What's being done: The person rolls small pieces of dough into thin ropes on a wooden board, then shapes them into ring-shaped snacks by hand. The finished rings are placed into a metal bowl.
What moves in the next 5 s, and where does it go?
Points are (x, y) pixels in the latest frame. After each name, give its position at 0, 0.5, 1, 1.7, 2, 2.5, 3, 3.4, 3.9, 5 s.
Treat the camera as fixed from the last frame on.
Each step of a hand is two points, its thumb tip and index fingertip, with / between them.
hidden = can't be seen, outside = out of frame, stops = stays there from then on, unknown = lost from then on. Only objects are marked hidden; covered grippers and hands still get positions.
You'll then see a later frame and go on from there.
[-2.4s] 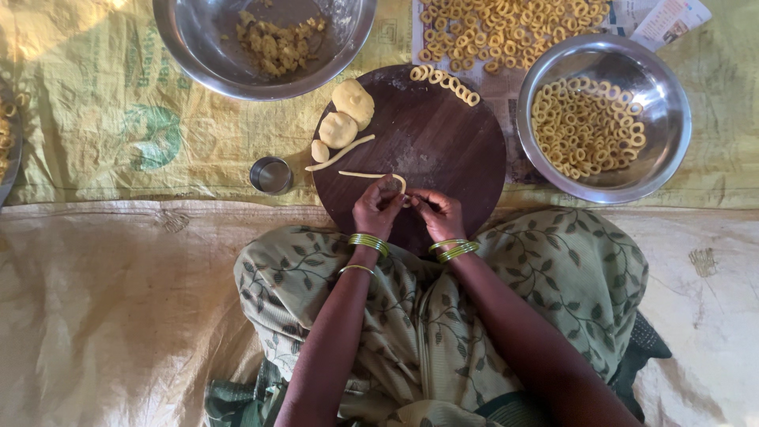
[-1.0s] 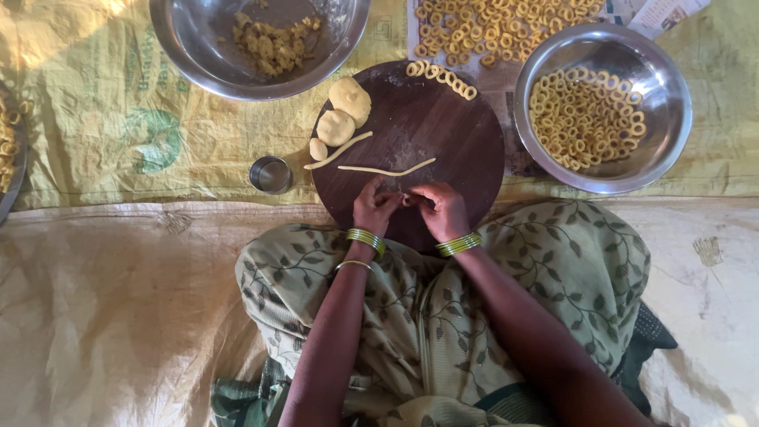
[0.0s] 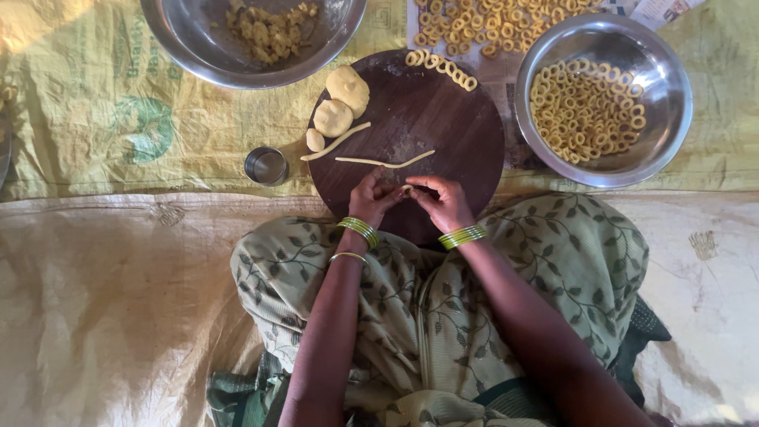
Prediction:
small dough ring: (407, 190) (404, 191) (392, 183) (382, 191) (365, 190) stops
left hand: (400, 191)/(384, 167) (399, 190)/(378, 163) (388, 181)/(366, 158) (379, 186)/(364, 166) (359, 179)/(356, 171) (404, 172)/(415, 178) (403, 179)/(407, 174) (402, 167)/(408, 165) (397, 181)/(399, 174) (404, 188)/(397, 171)
right hand: (414, 193)/(410, 179) (418, 189)/(416, 179) (447, 171)/(446, 162) (437, 155)/(435, 153) (436, 160)/(430, 151) (433, 187)/(432, 176) (428, 191)/(426, 184) (428, 189)/(426, 181) (428, 184)/(431, 173) (418, 196)/(414, 187)

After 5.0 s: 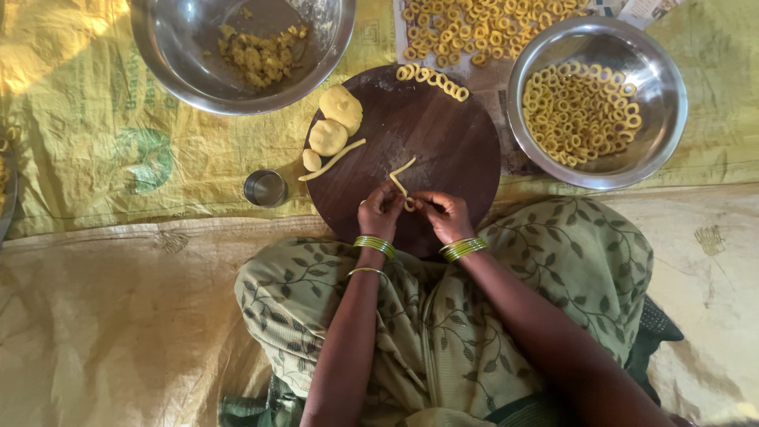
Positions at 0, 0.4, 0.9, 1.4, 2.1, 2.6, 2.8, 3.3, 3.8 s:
thin dough rope: (395, 179) (395, 180) (414, 181) (415, 178) (419, 180) (416, 176) stops
left hand: (403, 197)/(395, 181) (402, 207)/(390, 178) (399, 213)/(365, 167) (392, 201)/(356, 174) (405, 204)/(373, 166) (402, 203)/(369, 165) (405, 207)/(378, 166) (406, 206)/(388, 171) (399, 200)/(394, 177)
right hand: (418, 204)/(413, 196) (420, 204)/(417, 192) (417, 206)/(406, 198) (428, 194)/(423, 176) (421, 202)/(413, 190) (424, 208)/(412, 193) (425, 206)/(412, 193) (424, 200)/(418, 184) (423, 208)/(417, 195)

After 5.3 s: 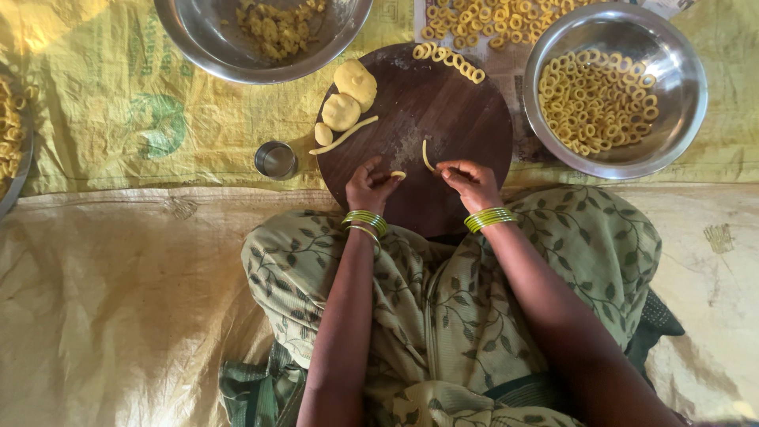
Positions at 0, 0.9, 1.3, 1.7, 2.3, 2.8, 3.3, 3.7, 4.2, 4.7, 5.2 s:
thin dough rope: (428, 163) (428, 153) (423, 151) (418, 161) (398, 156) (406, 165) (393, 155) (420, 182) (413, 185) (407, 176) (415, 181)
small dough ring: (397, 174) (378, 170) stops
left hand: (400, 178)/(381, 158) (378, 170)/(369, 163) (362, 171)/(359, 164) (419, 184)/(432, 190) (430, 206)/(435, 207) (430, 207)/(438, 205) (426, 208)/(434, 206) (410, 185)/(415, 166) (407, 171)/(405, 174) (408, 177)/(400, 157) (411, 179)/(393, 152)
right hand: (445, 173)/(441, 166) (433, 153)/(441, 147) (429, 153)/(435, 149) (439, 163)/(437, 161) (395, 157)/(398, 153) (413, 151)/(415, 146) (394, 159)/(397, 152) (445, 177)/(445, 168) (439, 182)/(439, 173) (433, 186)/(429, 178) (429, 192)/(424, 184)

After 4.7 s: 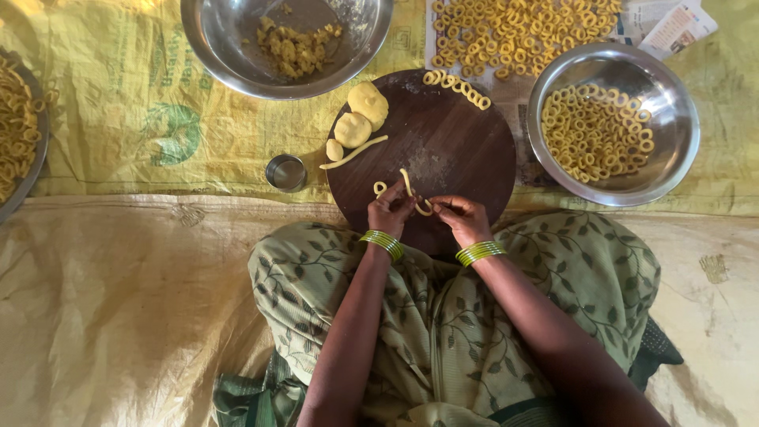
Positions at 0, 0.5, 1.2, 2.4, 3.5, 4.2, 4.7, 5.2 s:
thin dough rope: (413, 197) (420, 202) (418, 204) (425, 172) (425, 172) (425, 172) (429, 162) (446, 186)
left hand: (414, 198)/(406, 178) (417, 200)/(399, 173) (415, 214)/(381, 161) (413, 206)/(363, 174) (410, 204)/(374, 173) (410, 204)/(372, 172) (412, 211)/(378, 167) (411, 215)/(390, 168)
right hand: (437, 208)/(434, 200) (433, 213)/(429, 205) (438, 208)/(435, 197) (436, 208)/(432, 196) (434, 208)/(428, 199) (448, 196)/(444, 186) (424, 167)/(436, 161) (455, 178)/(453, 172)

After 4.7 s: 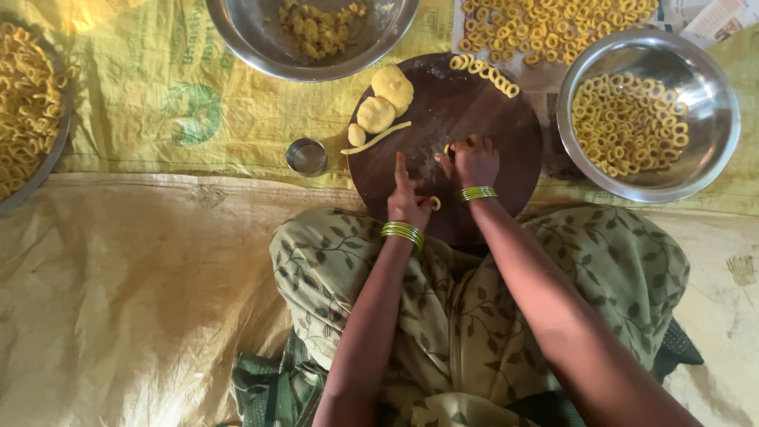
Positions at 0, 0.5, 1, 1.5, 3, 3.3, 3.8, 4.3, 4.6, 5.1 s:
thin dough rope: (448, 151) (466, 177) (464, 185) (442, 197) (445, 196) (438, 190) (441, 185) (451, 193) stops
left hand: (428, 201)/(395, 154) (427, 205)/(407, 156) (437, 192)/(442, 192) (427, 185)/(423, 177) (436, 196)/(429, 162) (434, 189)/(416, 161) (433, 188)/(415, 161) (441, 193)/(417, 159) stops
right hand: (442, 156)/(455, 150) (475, 168)/(473, 163) (475, 186)/(475, 178) (456, 196)/(453, 187) (462, 192)/(460, 175) (469, 188)/(468, 173) (468, 188)/(467, 174) (455, 196)/(455, 187) stops

